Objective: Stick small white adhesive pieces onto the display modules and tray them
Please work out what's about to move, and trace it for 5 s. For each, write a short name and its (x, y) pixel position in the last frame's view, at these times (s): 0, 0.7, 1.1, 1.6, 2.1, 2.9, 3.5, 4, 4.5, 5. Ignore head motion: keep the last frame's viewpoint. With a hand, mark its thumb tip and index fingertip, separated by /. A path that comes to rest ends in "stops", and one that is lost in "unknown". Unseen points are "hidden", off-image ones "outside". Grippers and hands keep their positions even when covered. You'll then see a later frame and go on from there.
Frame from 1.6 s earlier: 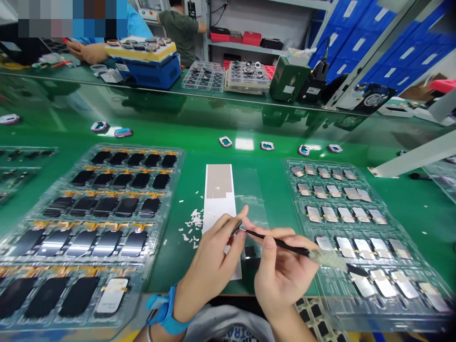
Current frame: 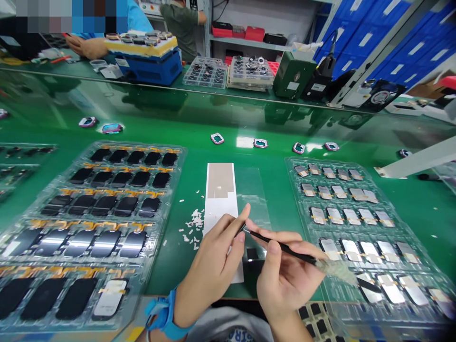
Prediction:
black tweezers with taped handle: (310, 258) (306, 259) (351, 264) (294, 282) (389, 313) (379, 290) (300, 243) (297, 250) (293, 247) (332, 275)
silver-backed display module: (239, 229) (239, 230) (242, 234) (252, 258) (291, 272) (347, 294) stops
silver-backed display module: (370, 288) (370, 288) (370, 288) (370, 288) (370, 288) (289, 264) (243, 251) (246, 273) (251, 272) (246, 254)
left hand: (241, 232)/(250, 204) (242, 234)/(249, 205) (242, 237)/(255, 211) (260, 264)/(275, 230) (263, 249)/(254, 210) (255, 246)/(252, 212) (251, 255)/(253, 261) (248, 274)/(255, 277) (246, 271)/(257, 275) (250, 252)/(251, 259)
right hand: (273, 241)/(293, 246) (269, 242)/(286, 250) (308, 248)/(308, 252) (271, 263)/(269, 262) (390, 312)/(373, 298) (385, 304)/(378, 291) (287, 251)/(277, 256) (274, 250)/(276, 251) (269, 248)/(273, 249) (292, 261)/(303, 268)

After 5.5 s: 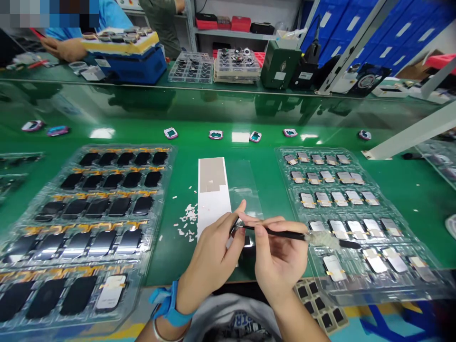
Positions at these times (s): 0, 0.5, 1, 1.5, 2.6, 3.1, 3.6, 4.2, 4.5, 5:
black tweezers with taped handle: (299, 236) (296, 234) (295, 233) (294, 234) (295, 242) (305, 238) (378, 273) (381, 259) (394, 251) outside
silver-backed display module: (234, 226) (234, 225) (234, 224) (234, 224) (233, 227) (237, 225) (355, 257) (363, 271) stops
silver-backed display module: (375, 260) (375, 260) (375, 260) (375, 260) (375, 260) (375, 260) hidden hidden hidden (390, 266)
left hand: (242, 226)/(250, 205) (239, 225)/(246, 202) (236, 226)/(244, 201) (235, 227)/(243, 200) (235, 228)/(244, 199) (235, 229)/(240, 199) unknown
right hand: (261, 225)/(270, 232) (259, 222)/(267, 228) (258, 222)/(267, 228) (258, 225)/(267, 228) (256, 230)/(265, 235) (271, 229)/(270, 228) (361, 269)/(356, 273) (384, 273)/(375, 262) (393, 275)/(408, 276) (401, 267)/(441, 292)

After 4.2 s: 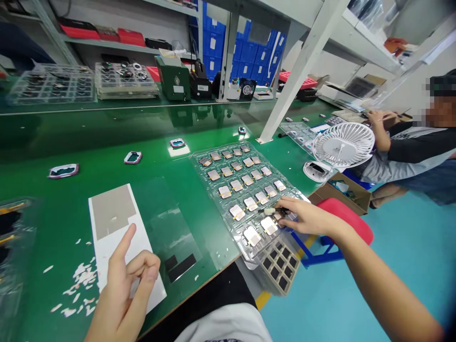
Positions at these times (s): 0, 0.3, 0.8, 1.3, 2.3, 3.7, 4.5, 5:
black tweezers with taped handle: (276, 211) (278, 202) (291, 202) (202, 234) (200, 227) (191, 244) stops
silver-backed display module: hidden hidden (259, 219) (127, 270) (169, 279) (145, 261) (147, 258) (149, 258)
left hand: (155, 258)/(131, 223) (154, 260)/(133, 224) (160, 269)/(155, 236) (133, 275)/(136, 278) (166, 283)/(171, 285) (154, 261)/(156, 225) (148, 262)/(154, 225) (151, 265)/(153, 225)
right hand: (280, 219)/(275, 214) (281, 218)/(287, 214) (267, 215)/(288, 217) (187, 245)/(187, 259) (179, 242)/(186, 238) (156, 250)/(166, 250) (156, 249)/(165, 250) (156, 253)/(163, 254)

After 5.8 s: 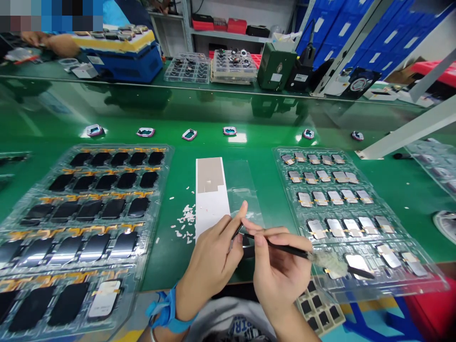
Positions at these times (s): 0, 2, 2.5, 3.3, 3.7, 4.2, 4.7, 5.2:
black tweezers with taped handle: (306, 255) (408, 270) (400, 258) (383, 252) (291, 230) (292, 219) (281, 224) (291, 223)
silver-backed display module: (238, 229) (377, 260) (371, 259) stops
silver-backed display module: (389, 256) hidden (429, 273) (345, 247) (234, 230) (235, 221) (242, 226) (242, 225)
left hand: (237, 234)/(248, 203) (223, 210)/(218, 191) (226, 215)/(225, 197) (240, 238)/(242, 227) (240, 234)/(243, 243) (237, 228)/(241, 233) (241, 232)/(245, 239) (242, 231)/(246, 239)
right hand: (258, 236)/(271, 243) (411, 277)/(390, 260) (397, 273)/(396, 256) (316, 240)/(322, 241) (244, 227)/(245, 225) (275, 218)/(260, 232) (259, 225)/(261, 233) (272, 219)/(270, 226)

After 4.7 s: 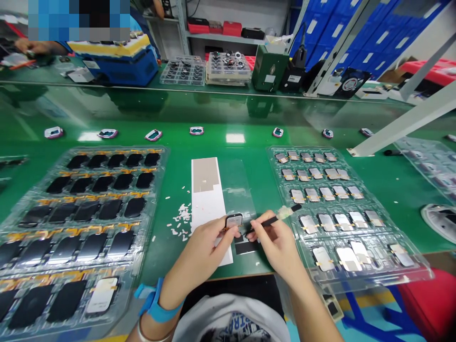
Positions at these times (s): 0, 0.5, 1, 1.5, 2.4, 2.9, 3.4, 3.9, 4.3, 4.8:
black tweezers with taped handle: (273, 219) (282, 218) (282, 222) (279, 223) (278, 236) (278, 239) (276, 238) (279, 237) (340, 271) (443, 304)
silver-backed display module: (234, 221) (233, 221) (224, 216) (221, 217) (222, 217) (222, 217) (222, 218) (222, 219) (232, 228) hidden
left hand: (235, 228)/(239, 235) (235, 227)/(240, 235) (229, 220)/(235, 224) (228, 218)/(233, 200) (226, 221)/(230, 193) (224, 219)/(231, 193) (224, 222)/(230, 194) (224, 221)/(232, 195) (239, 230)/(251, 210) (399, 241)/(390, 240)
right hand: (252, 221)/(254, 229) (263, 215)/(262, 222) (254, 215)/(258, 218) (248, 214)/(253, 218) (246, 221)/(252, 225) (244, 224)/(251, 227) (242, 225)/(247, 227) (246, 224)/(251, 225) (303, 249)/(288, 246) (422, 280)/(420, 287)

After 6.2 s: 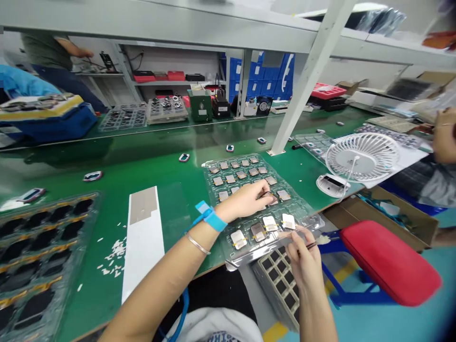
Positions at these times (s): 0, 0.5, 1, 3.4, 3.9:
black tweezers with taped handle: (311, 245) (297, 251) hidden hidden (173, 133)
silver-backed display module: (267, 195) (284, 225) hidden (125, 217) (170, 148)
clear plastic tray of silver-backed modules: (253, 201) (244, 210) (248, 211) hidden (127, 154)
left hand: (277, 201)/(274, 201) (282, 228)/(279, 228) (288, 237)/(288, 237) (129, 212)/(136, 208) (181, 159)/(176, 155)

